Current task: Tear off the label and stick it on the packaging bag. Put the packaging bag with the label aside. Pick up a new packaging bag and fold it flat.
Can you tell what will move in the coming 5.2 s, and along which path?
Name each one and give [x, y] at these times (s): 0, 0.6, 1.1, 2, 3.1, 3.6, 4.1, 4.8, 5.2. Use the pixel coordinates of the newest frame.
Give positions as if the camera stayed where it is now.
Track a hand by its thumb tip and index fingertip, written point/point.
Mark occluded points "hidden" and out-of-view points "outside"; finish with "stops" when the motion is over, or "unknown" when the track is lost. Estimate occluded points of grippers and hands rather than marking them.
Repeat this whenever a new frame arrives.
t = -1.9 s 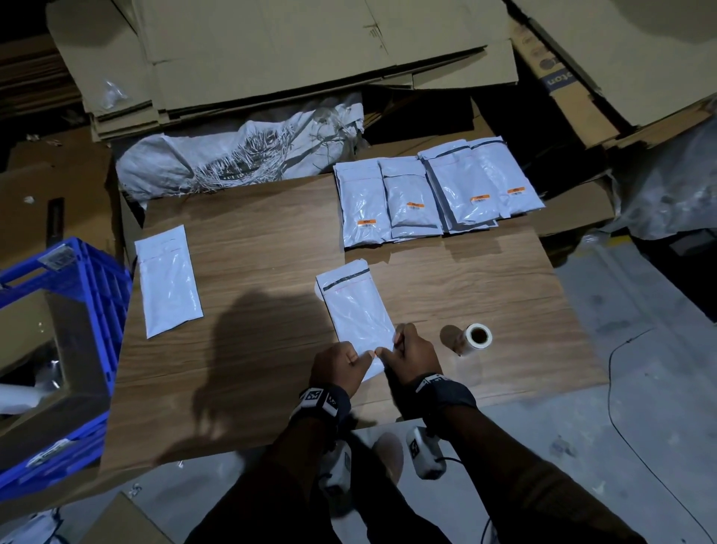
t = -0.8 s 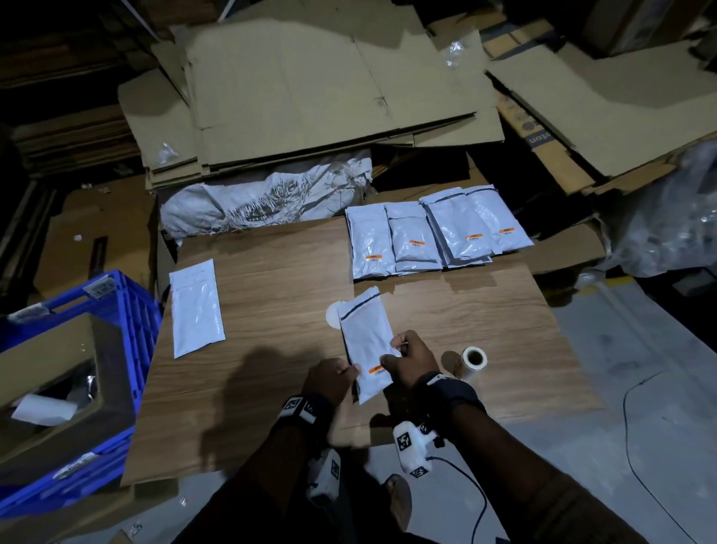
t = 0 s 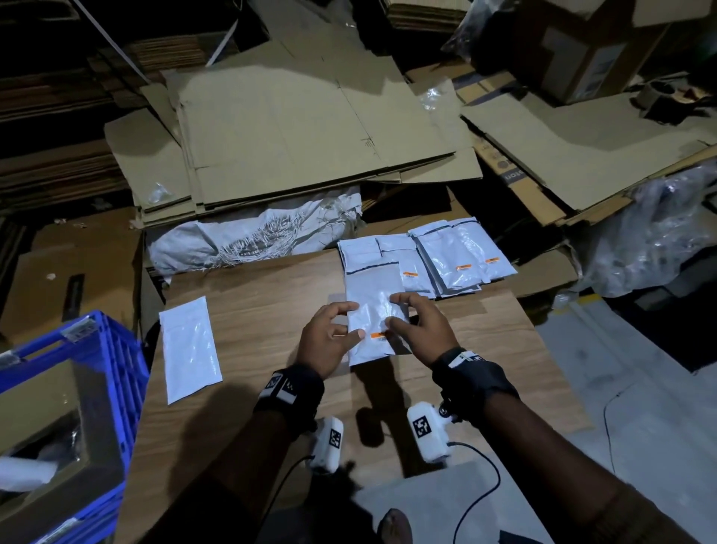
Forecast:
white packaging bag with black stripe: [373, 308] [364, 269] stops
plain white packaging bag: [189, 349] [189, 349] [189, 349] [189, 349] [189, 349] [188, 347] [202, 351] [329, 411] [338, 415]
left hand: [363, 332]/[358, 308] [354, 294]/[351, 267] [357, 291]/[352, 265] [358, 306]/[354, 280] [306, 342]/[306, 338] [184, 396]/[173, 376] [200, 410]/[199, 392] [273, 436]/[278, 431] [314, 435]/[313, 409]
right hand: [385, 320]/[388, 301] [374, 289]/[377, 276] [385, 288]/[386, 275] [378, 294]/[380, 283] [336, 329]/[326, 327] [227, 379]/[226, 380] [207, 382]/[219, 372] [364, 447]/[362, 427] [367, 433]/[362, 414]

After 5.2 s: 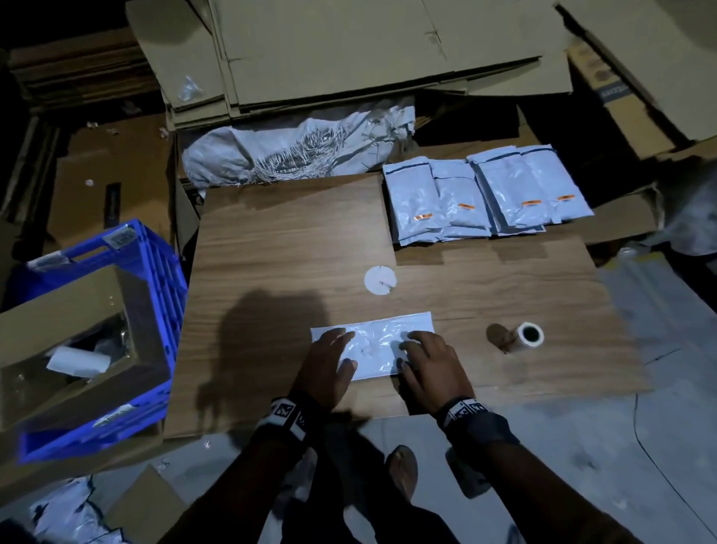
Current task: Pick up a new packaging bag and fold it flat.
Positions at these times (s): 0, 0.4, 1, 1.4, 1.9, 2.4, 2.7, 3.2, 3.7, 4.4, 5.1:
plain white packaging bag: [374, 345] [371, 345] [370, 340] [369, 342] [370, 343] [371, 353] [368, 328] [371, 334] [368, 328] stops
left hand: [351, 362]/[350, 337] [353, 350]/[350, 320] [354, 348]/[350, 317] [354, 349]/[352, 319] [355, 350]/[350, 319] [353, 356]/[347, 324] [344, 330]/[343, 320] [360, 360]/[353, 343] [360, 340]/[359, 313] [358, 343]/[358, 314] [319, 356]/[312, 334]
right hand: [405, 367]/[400, 348] [369, 345]/[368, 317] [369, 344]/[368, 314] [369, 344]/[369, 313] [369, 343]/[371, 313] [404, 345]/[399, 318] [408, 331]/[407, 314] [400, 352]/[402, 343] [372, 340]/[371, 312] [374, 341]/[375, 311] [411, 356]/[421, 326]

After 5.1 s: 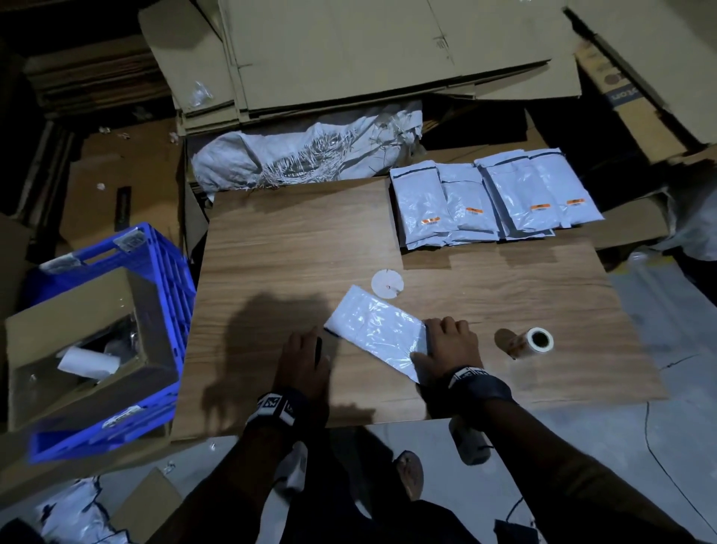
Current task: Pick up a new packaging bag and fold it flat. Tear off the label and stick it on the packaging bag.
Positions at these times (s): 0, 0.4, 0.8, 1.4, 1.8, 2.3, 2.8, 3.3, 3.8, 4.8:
plain white packaging bag: [381, 332] [393, 345] [395, 337] [414, 344] [429, 342] stops
roll of orange labels: [536, 342] [536, 342] [536, 342] [536, 342] [535, 341] [533, 313] [530, 303] [528, 303] [533, 309] [539, 296]
left hand: [326, 359]/[319, 338] [376, 374]/[380, 351] [379, 382]/[385, 353] [399, 384]/[403, 360] [440, 380]/[444, 368] [485, 327]/[480, 298] [523, 309]/[523, 276] [508, 289]/[512, 293] [531, 299]/[539, 285] [538, 294]/[538, 277]
right hand: [418, 360]/[428, 330] [421, 362]/[436, 347] [414, 370]/[420, 358] [444, 372]/[438, 364] [532, 351]/[527, 315] [546, 320]/[549, 305] [558, 287]/[555, 305] [549, 305]/[550, 280] [559, 297]/[565, 283] [580, 300]/[582, 297]

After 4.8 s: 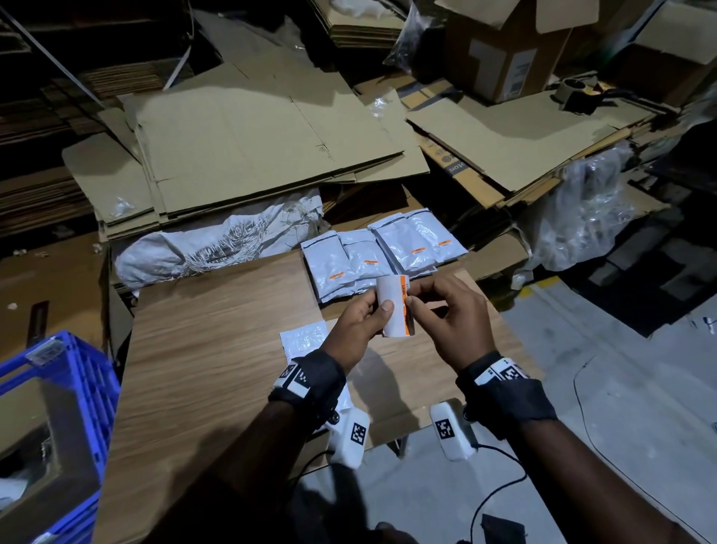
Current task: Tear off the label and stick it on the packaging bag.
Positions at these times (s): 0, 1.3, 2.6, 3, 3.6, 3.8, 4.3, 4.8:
right hand: [413, 300]/[412, 296] [411, 299]/[411, 299] [409, 306]/[409, 307] [408, 306]/[405, 305] [406, 305]/[406, 308] [410, 305]/[405, 308] [402, 309]/[405, 312] [415, 308]/[422, 311]

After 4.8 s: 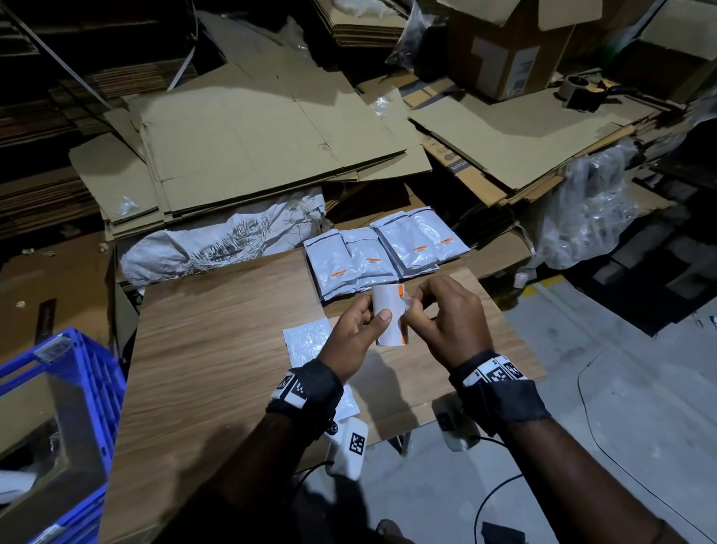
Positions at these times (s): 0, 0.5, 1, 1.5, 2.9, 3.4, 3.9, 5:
roll of orange labels: [390, 314] [406, 330] [435, 349] [430, 353] stops
small orange label: [406, 301] [460, 292] [479, 340] [445, 327] [333, 346] [326, 342] [321, 360] [327, 402]
left hand: [386, 311]/[389, 300] [412, 331]/[406, 318] [439, 361]/[436, 343] [404, 355]/[408, 326] [328, 339]/[327, 339] [316, 339]/[317, 338] [317, 367]/[312, 367] [322, 412]/[319, 411]
right hand: [415, 304]/[422, 307] [470, 305]/[474, 306] [487, 349]/[489, 351] [457, 336]/[456, 337] [340, 345]/[350, 355] [326, 343]/[338, 350] [332, 362]/[334, 363] [337, 403]/[339, 392]

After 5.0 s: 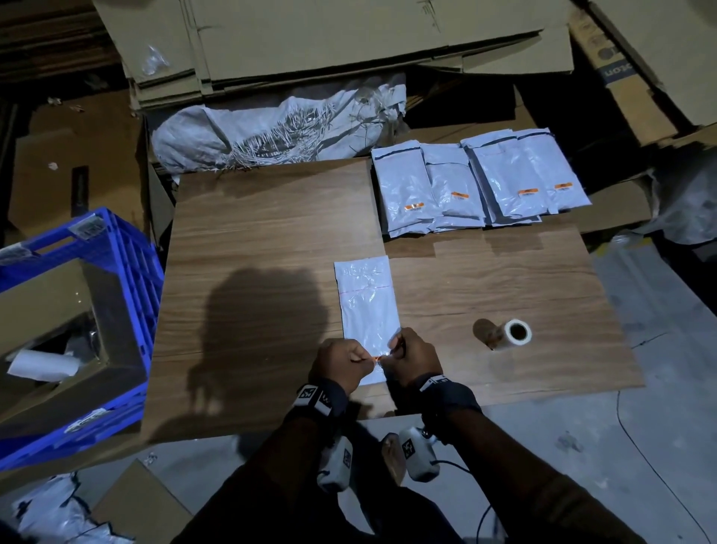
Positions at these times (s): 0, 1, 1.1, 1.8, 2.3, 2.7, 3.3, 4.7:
plain white packaging bag: [367, 314] [368, 315] [368, 316] [368, 322] [373, 331] [375, 335] [357, 280] [453, 175]
small orange label: [378, 359] [375, 360] [375, 359] [375, 360] [382, 368] [384, 369] [366, 311] [464, 199]
left hand: [369, 367]/[367, 367] [371, 361]/[349, 362] [370, 362]/[348, 364] [350, 375]/[345, 346] [368, 371]/[352, 364] [382, 368]/[350, 349] [351, 312]/[336, 281] [454, 215]/[440, 191]
right hand: [388, 362]/[393, 352] [391, 358]/[398, 353] [391, 358]/[399, 353] [390, 361]/[402, 350] [394, 363]/[406, 355] [397, 362]/[403, 346] [386, 301]/[393, 272] [485, 208]/[482, 199]

